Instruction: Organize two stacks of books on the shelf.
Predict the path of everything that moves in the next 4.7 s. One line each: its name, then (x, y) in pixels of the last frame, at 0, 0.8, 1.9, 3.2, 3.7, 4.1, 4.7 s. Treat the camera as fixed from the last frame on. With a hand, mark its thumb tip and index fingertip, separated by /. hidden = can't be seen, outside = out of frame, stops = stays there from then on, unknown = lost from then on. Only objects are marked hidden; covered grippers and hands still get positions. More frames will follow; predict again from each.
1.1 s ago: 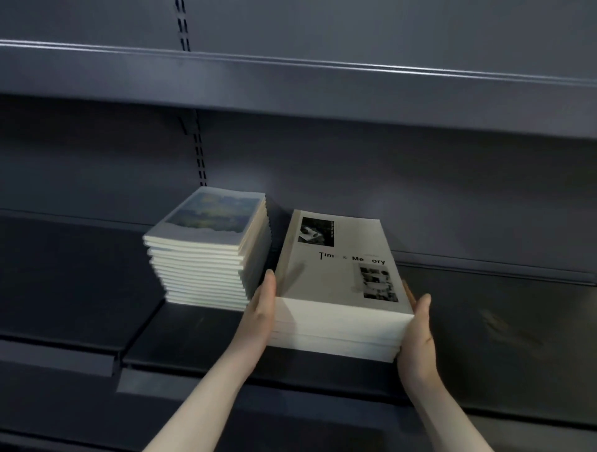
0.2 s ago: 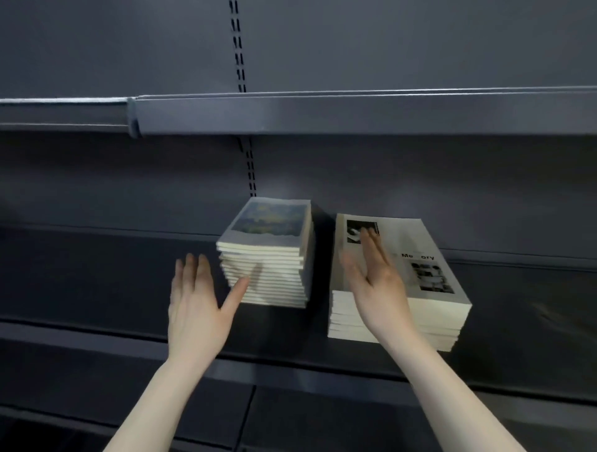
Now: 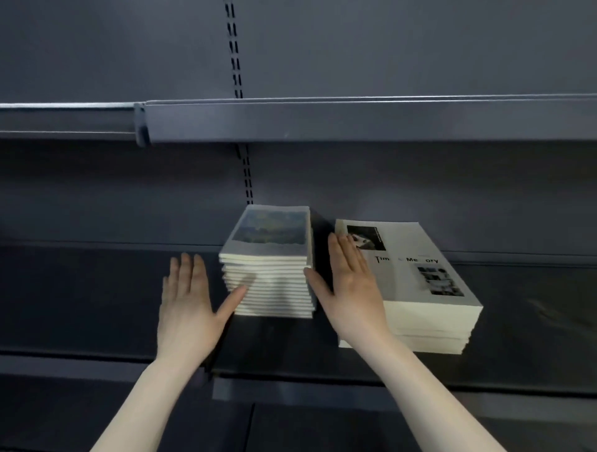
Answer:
left hand: (248, 285)/(194, 251) (265, 280)/(251, 254) (248, 253)/(246, 238) (218, 251)/(243, 256) (233, 249)/(254, 254) (239, 252)/(257, 255) (242, 250)/(257, 257)
right hand: (307, 264)/(334, 226) (286, 275)/(307, 254) (307, 245)/(316, 233) (328, 255)/(318, 255) (326, 254)/(328, 260) (318, 250)/(305, 255) (322, 255)/(314, 252)

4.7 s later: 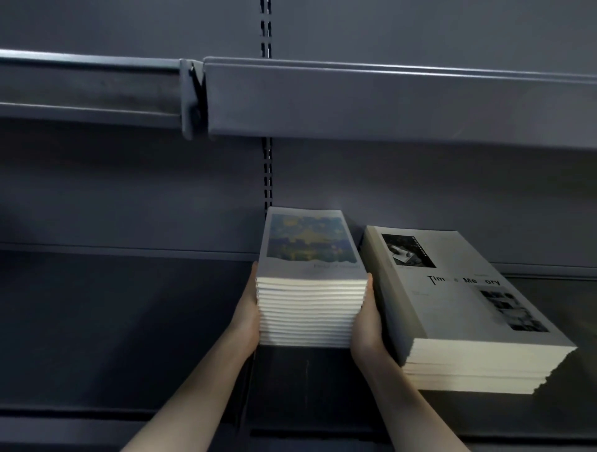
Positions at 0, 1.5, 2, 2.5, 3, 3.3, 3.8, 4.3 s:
left hand: (267, 266)/(287, 276) (246, 265)/(274, 270) (260, 266)/(281, 268) (246, 250)/(264, 240) (263, 251)/(272, 242) (263, 250)/(283, 247) (250, 275)/(275, 283) (255, 273)/(278, 281)
right hand: (366, 274)/(353, 269) (372, 283)/(360, 283) (363, 281)/(351, 277) (371, 263)/(352, 254) (369, 261)/(347, 256) (364, 262)/(340, 260) (378, 283)/(367, 283) (374, 282)/(363, 283)

